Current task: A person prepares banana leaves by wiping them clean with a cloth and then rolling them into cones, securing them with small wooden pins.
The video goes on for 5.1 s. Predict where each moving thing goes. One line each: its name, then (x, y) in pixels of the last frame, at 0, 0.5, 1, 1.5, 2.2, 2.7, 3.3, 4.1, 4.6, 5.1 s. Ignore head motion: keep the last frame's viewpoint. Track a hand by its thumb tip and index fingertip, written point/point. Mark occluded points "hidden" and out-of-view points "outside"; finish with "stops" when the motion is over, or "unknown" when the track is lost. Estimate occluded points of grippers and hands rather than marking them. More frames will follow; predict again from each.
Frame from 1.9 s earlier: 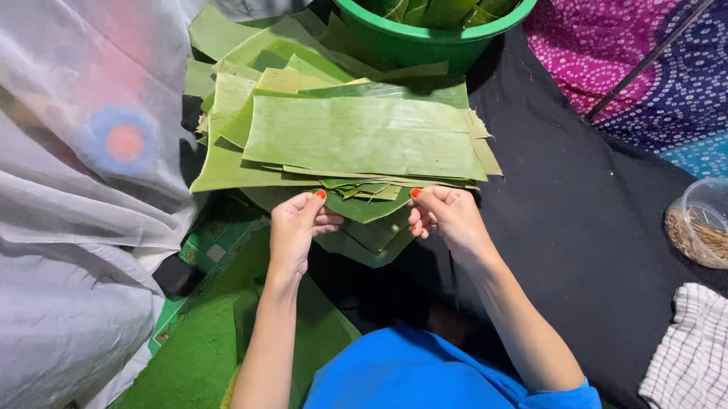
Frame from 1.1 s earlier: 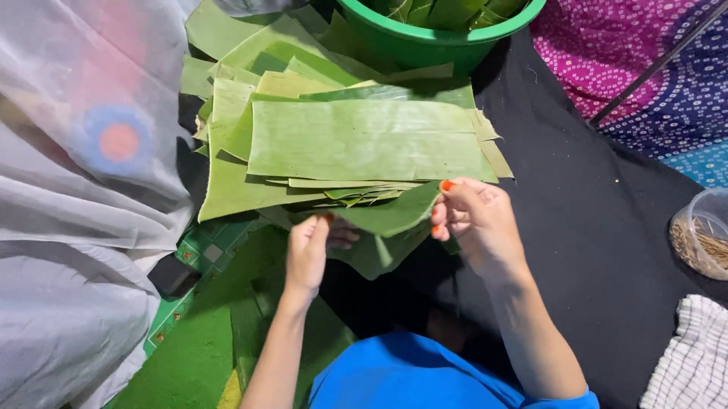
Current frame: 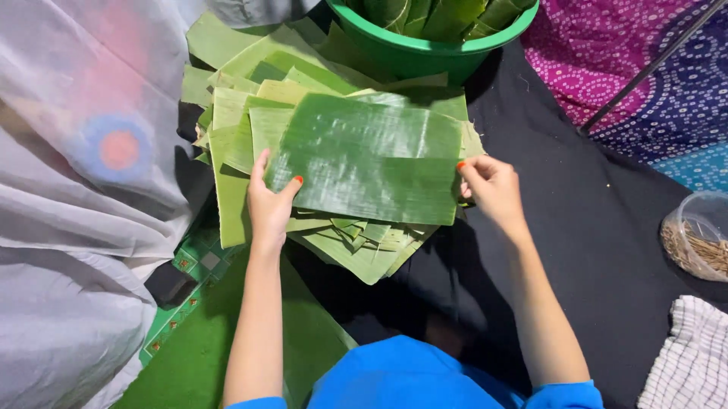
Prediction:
large dark green banana leaf: (369, 159) (354, 157) stops
small banana leaf with pale underside: (366, 262) (366, 262) (367, 264) (376, 263) (381, 126) (362, 155) (367, 151) (401, 162) (518, 215) (554, 267)
left hand: (301, 181)/(265, 151) (327, 245)/(334, 246) (321, 248)/(325, 257) (317, 245)/(323, 258) (322, 170)/(328, 177) (286, 154)/(262, 146) (351, 132)/(326, 109) (365, 146)/(336, 123) (456, 172)/(446, 175) (495, 224)/(479, 226)
right hand: (463, 170)/(457, 174) (429, 249)/(425, 258) (413, 246)/(409, 256) (419, 250)/(418, 263) (419, 182)/(417, 197) (437, 141)/(451, 130) (399, 145)/(413, 124) (461, 142)/(466, 143) (594, 196)/(594, 204) (626, 263)/(630, 266)

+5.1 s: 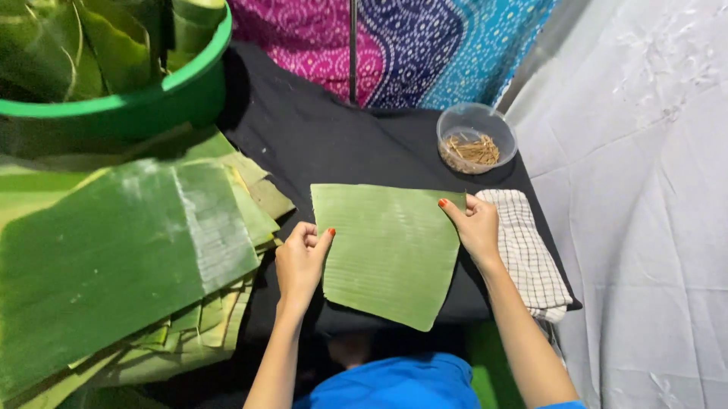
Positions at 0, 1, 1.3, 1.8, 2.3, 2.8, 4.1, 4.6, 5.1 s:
small banana leaf with pale underside: (387, 250) (392, 260) (391, 262) (393, 257) (396, 259) (385, 260) (398, 260) (395, 262) (394, 248)
white checkered cloth: (526, 254) (523, 254) (471, 241) (396, 249) (392, 258) (427, 259) (510, 253) stops
left hand: (331, 235)/(321, 243) (362, 256)/(338, 227) (343, 246)/(332, 220) (342, 248)/(333, 222) (342, 249)/(333, 224) (340, 249)/(332, 222) (328, 271)/(344, 249) (319, 277)/(342, 251) (322, 282)/(342, 252)
right hand: (442, 204)/(447, 203) (498, 234)/(502, 213) (481, 235)/(483, 205) (359, 239)/(354, 210) (353, 250)/(352, 220) (392, 246)/(395, 218) (473, 246)/(457, 235) (460, 251)/(448, 243) (464, 239)/(456, 238)

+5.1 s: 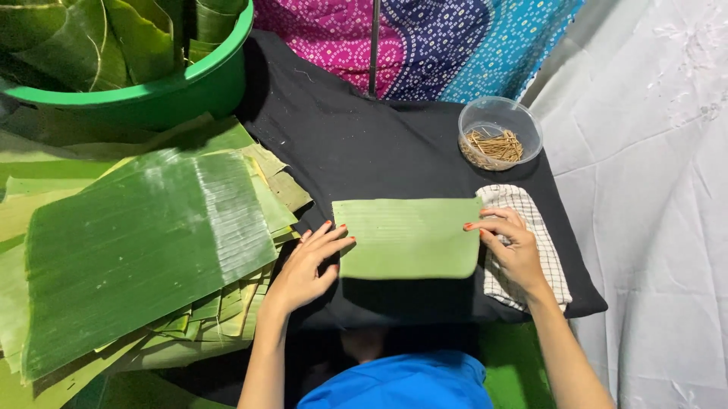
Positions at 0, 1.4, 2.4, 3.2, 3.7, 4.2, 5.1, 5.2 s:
small banana leaf with pale underside: (407, 237) (402, 231) (396, 230) (395, 229) (406, 227) (415, 225) (396, 228) (393, 230)
white checkered cloth: (523, 247) (522, 250) (432, 212) (432, 214) (397, 207) (385, 230) (508, 234) (508, 234)
left hand: (334, 268)/(355, 239) (343, 240)/(337, 216) (345, 237)/(339, 212) (344, 237)/(339, 213) (344, 237)/(339, 212) (345, 238)/(340, 214) (361, 238)/(328, 213) (356, 238)/(328, 214)
right hand: (479, 231)/(471, 229) (504, 227)/(504, 210) (402, 197)/(411, 173) (402, 199)/(413, 174) (367, 199)/(375, 170) (349, 223)/(358, 190) (451, 209)/(445, 191) (433, 206)/(436, 187)

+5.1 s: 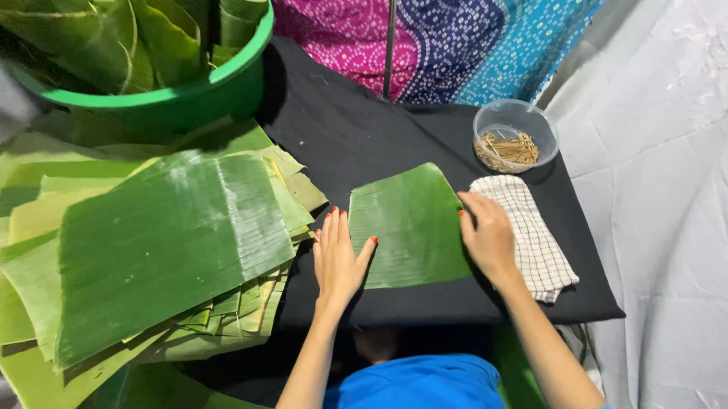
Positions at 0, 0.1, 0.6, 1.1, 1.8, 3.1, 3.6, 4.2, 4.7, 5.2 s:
small banana leaf with pale underside: (409, 229) (406, 231) (407, 243) (404, 242) (409, 200) (405, 206) (410, 214) (423, 229) (422, 231) (421, 236)
left hand: (375, 239)/(343, 214) (370, 239)/(344, 215) (358, 239)/(350, 216) (355, 238)/(359, 224) (341, 215)/(350, 201) (402, 249)/(408, 243) (365, 234)/(364, 225) (327, 256)/(353, 235) (337, 247)/(349, 228) (349, 248)/(351, 228)
right hand: (465, 212)/(459, 195) (447, 209)/(450, 190) (441, 207)/(456, 187) (439, 203)/(445, 195) (457, 179)/(462, 163) (471, 228)/(459, 204) (453, 229)/(449, 210) (464, 209)/(470, 201) (463, 221)/(463, 205) (457, 224)/(452, 206)

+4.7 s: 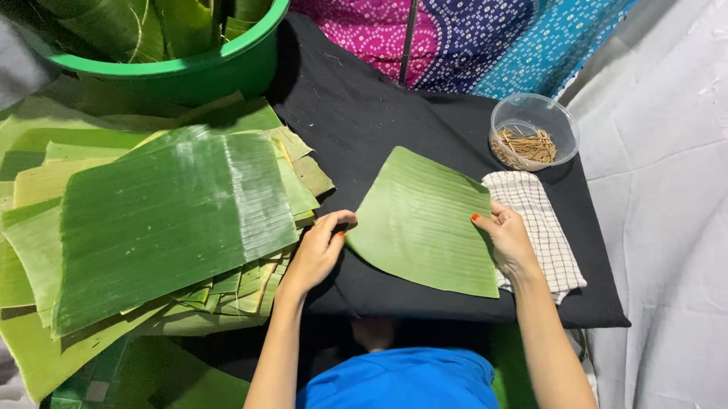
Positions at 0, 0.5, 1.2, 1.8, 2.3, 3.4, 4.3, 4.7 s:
small banana leaf with pale underside: (428, 224) (427, 229) (388, 238) (399, 242) (434, 229) (397, 250) (398, 248) (397, 233)
left hand: (341, 235)/(353, 216) (353, 237)/(356, 216) (363, 216)/(372, 212) (338, 245)/(361, 226) (350, 248)/(369, 235) (389, 240)/(390, 241) (388, 236)/(391, 242) (394, 244)/(396, 238)
right hand: (470, 216)/(471, 200) (464, 219)/(460, 200) (433, 255)/(415, 239) (456, 243)/(434, 220) (487, 214)/(485, 197) (422, 257)/(412, 231) (411, 269)/(391, 230) (425, 261)/(425, 214)

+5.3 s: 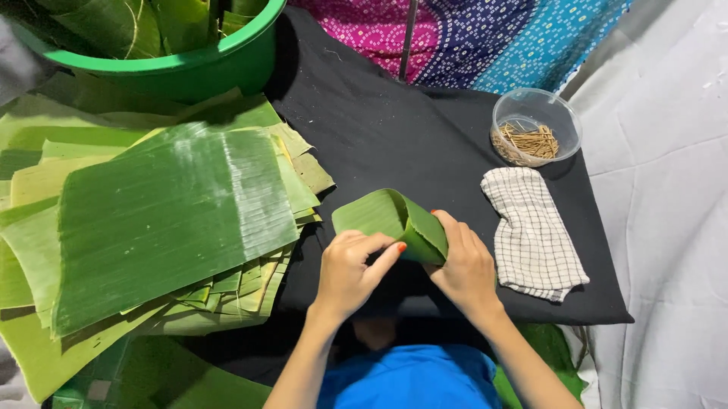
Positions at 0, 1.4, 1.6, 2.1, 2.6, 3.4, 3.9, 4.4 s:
small banana leaf with pale underside: (400, 227) (400, 235) (403, 241) (402, 236) (389, 209) (380, 209) (351, 202) (350, 198)
left hand: (398, 249)/(394, 253) (386, 237)/(382, 247) (396, 255)/(387, 253) (381, 221)/(384, 234) (419, 239)/(405, 179) (424, 236)/(410, 205) (399, 203)/(373, 190) (401, 204)/(375, 188)
right hand: (430, 254)/(434, 212) (419, 263)/(424, 225) (424, 259)/(421, 236) (432, 240)/(421, 224) (411, 270)/(413, 264) (395, 276)/(402, 266) (397, 260)/(405, 249) (392, 255)/(405, 236)

